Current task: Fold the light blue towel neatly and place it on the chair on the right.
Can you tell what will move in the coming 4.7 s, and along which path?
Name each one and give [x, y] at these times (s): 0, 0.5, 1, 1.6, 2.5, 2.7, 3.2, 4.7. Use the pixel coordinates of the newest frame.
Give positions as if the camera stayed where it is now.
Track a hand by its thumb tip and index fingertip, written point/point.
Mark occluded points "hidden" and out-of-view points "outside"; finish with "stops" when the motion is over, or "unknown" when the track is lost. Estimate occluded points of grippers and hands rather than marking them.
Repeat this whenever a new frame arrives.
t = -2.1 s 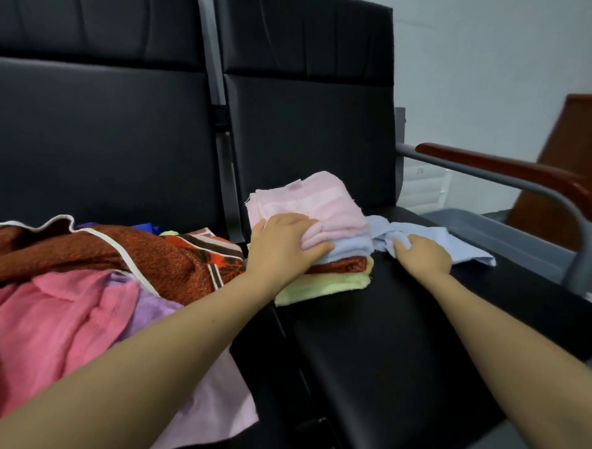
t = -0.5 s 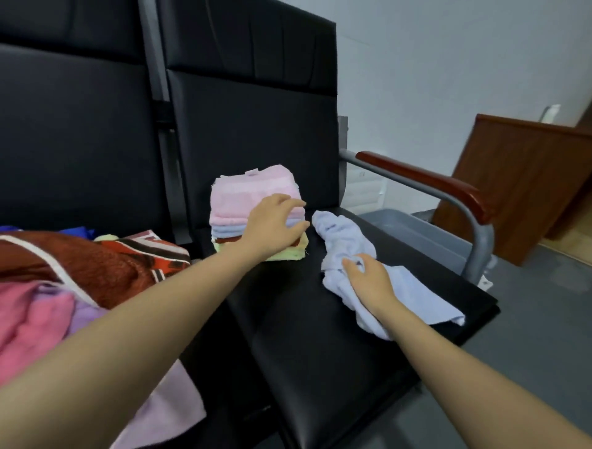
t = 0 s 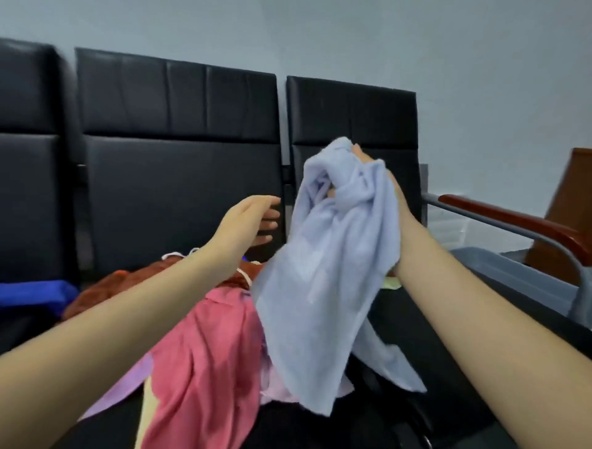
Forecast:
light blue towel: [360, 319] [203, 340] [181, 383] [190, 412] [139, 369] [132, 368] [126, 375] [166, 319]
left hand: [270, 198]/[281, 201] [145, 252]/[161, 261] [114, 278]/[87, 310] [133, 355]/[135, 372] [118, 285]/[122, 297] [135, 271]/[151, 275] [160, 283]/[153, 299] [97, 222]/[81, 214]

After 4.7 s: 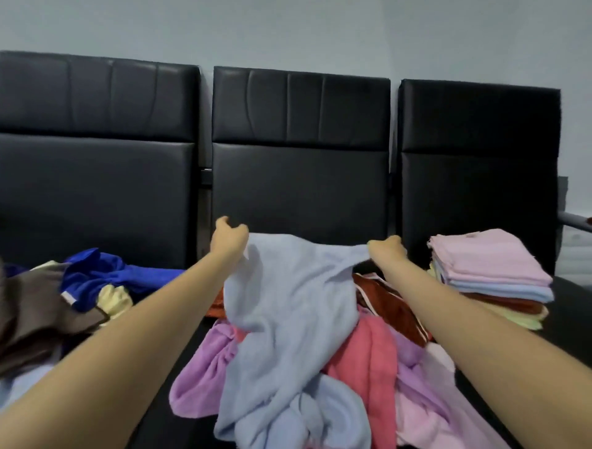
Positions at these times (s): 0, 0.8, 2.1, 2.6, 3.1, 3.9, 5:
light blue towel: [289, 329] [286, 369] [343, 341] [315, 371] [315, 376] [320, 364] [316, 363]
left hand: [241, 229]/[226, 220] [260, 334]/[264, 351] [244, 243]/[255, 267] [256, 344]/[233, 369] [266, 393]/[242, 415] [268, 351]/[270, 347] [262, 342]/[265, 350]
right hand: [371, 248]/[384, 246] [307, 362]/[314, 397] unknown

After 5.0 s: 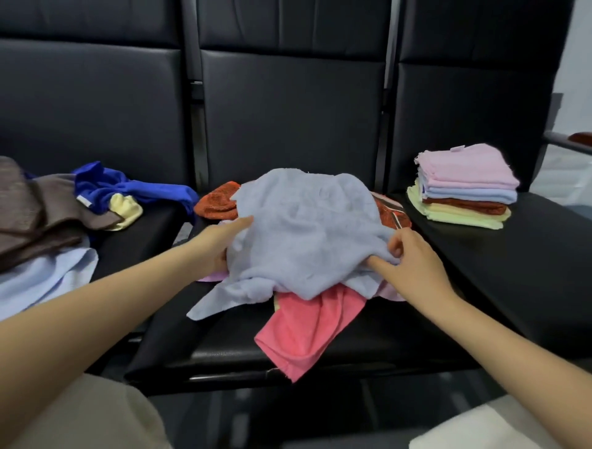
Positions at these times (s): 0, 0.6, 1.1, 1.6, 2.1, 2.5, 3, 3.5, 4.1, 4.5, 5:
light blue towel: [305, 236] [300, 236] [315, 248] [319, 248] [320, 242] [312, 246] [309, 244] [303, 243] [304, 243] [305, 244] [318, 259]
left hand: [260, 221]/[262, 229] [251, 224]/[258, 231] [239, 207]/[243, 217] [303, 253]/[270, 259] [299, 247]/[300, 266] [298, 261]/[267, 271] [275, 215]/[247, 231] [248, 205]/[247, 209] [259, 195]/[260, 201] [242, 205]/[251, 214] [225, 206]/[234, 220]
right hand: [368, 255]/[388, 254] [355, 262]/[356, 272] [399, 212]/[394, 226] [351, 305]/[364, 299] [359, 242]/[362, 259] [339, 285]/[330, 261] [344, 249]/[371, 257] [354, 204]/[354, 216] [344, 204]/[349, 217] [360, 222]/[379, 235] [397, 220]/[401, 232]

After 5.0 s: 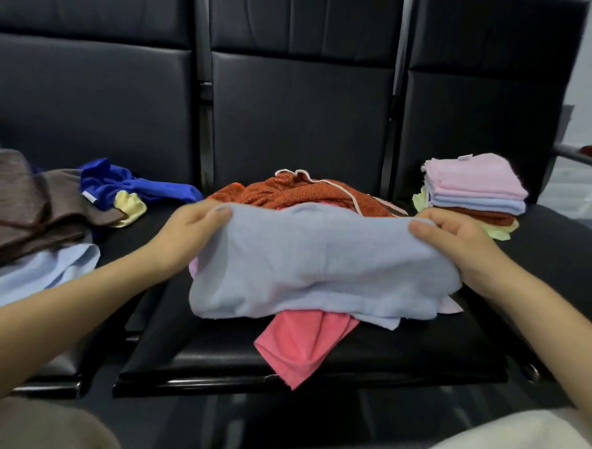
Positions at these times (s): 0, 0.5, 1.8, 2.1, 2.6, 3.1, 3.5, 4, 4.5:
light blue towel: [322, 262] [314, 263] [316, 164] [331, 129] [313, 238] [310, 261] [314, 278] stops
left hand: [231, 204]/[239, 219] [257, 229]/[240, 247] [192, 27]/[188, 62] outside [219, 89]/[224, 94] [236, 166]/[234, 156] [224, 203]/[228, 209] [223, 263]/[206, 277] [230, 253]/[236, 257]
right hand: [404, 225]/[408, 238] [393, 209]/[393, 216] [428, 45]/[429, 55] outside [410, 115]/[414, 125] [379, 181]/[372, 177] [314, 190]/[309, 194] [269, 328]/[264, 314] [290, 316]/[299, 330]

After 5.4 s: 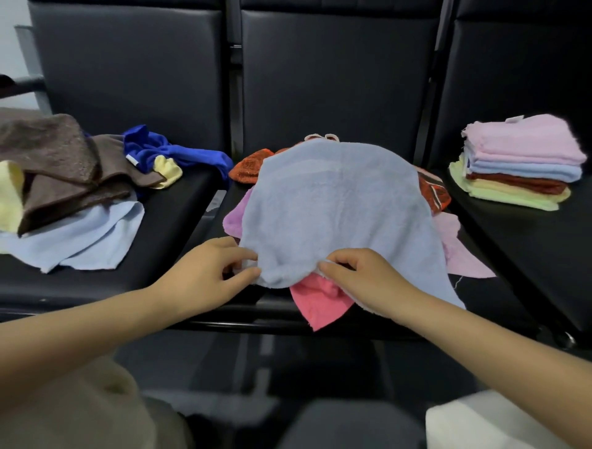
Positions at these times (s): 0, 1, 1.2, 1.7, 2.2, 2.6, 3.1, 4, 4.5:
light blue towel: [339, 218] [324, 224] [327, 221] [340, 213] [341, 215] [342, 242] [340, 212] [339, 219] [322, 209]
left hand: [260, 268]/[257, 270] [221, 277]/[224, 258] [271, 294]/[271, 269] [276, 216]/[264, 214] [259, 206]/[258, 221] [262, 214]/[256, 229] [262, 157]/[264, 165] [271, 183]/[269, 193] [293, 167]/[306, 181]
right hand: [319, 262]/[331, 285] [321, 281]/[330, 294] [322, 266]/[349, 284] [399, 232]/[422, 245] [422, 238]/[420, 243] [430, 214]/[426, 231] [423, 145]/[415, 156] [414, 182]/[410, 193] [344, 151]/[333, 157]

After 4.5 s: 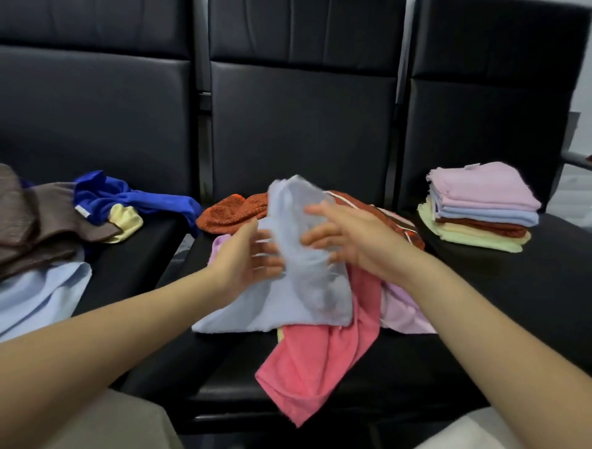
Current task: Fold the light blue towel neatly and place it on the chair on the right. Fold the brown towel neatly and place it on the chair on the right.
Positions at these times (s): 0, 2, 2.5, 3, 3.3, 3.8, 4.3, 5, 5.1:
light blue towel: [296, 268] [421, 193] [482, 176] [488, 179] stops
brown towel with white trim and orange pattern: [245, 210] [245, 210] [245, 210] [245, 210] [245, 210] [287, 212] [298, 215] [316, 235] [311, 227]
left hand: [264, 221]/[278, 235] [392, 172]/[392, 179] [465, 170]/[453, 175] [424, 169]/[422, 182] [299, 217]/[301, 224] [269, 232]/[267, 254] [249, 203]/[268, 231] [289, 206]/[299, 201] [274, 184]/[286, 184]
right hand: [317, 208]/[306, 213] [450, 169]/[449, 177] [505, 172]/[513, 178] [460, 192]/[455, 190] [369, 227]/[369, 239] [349, 203]/[351, 212] [317, 193]/[308, 217] [374, 220]/[383, 231] [372, 208]/[387, 223]

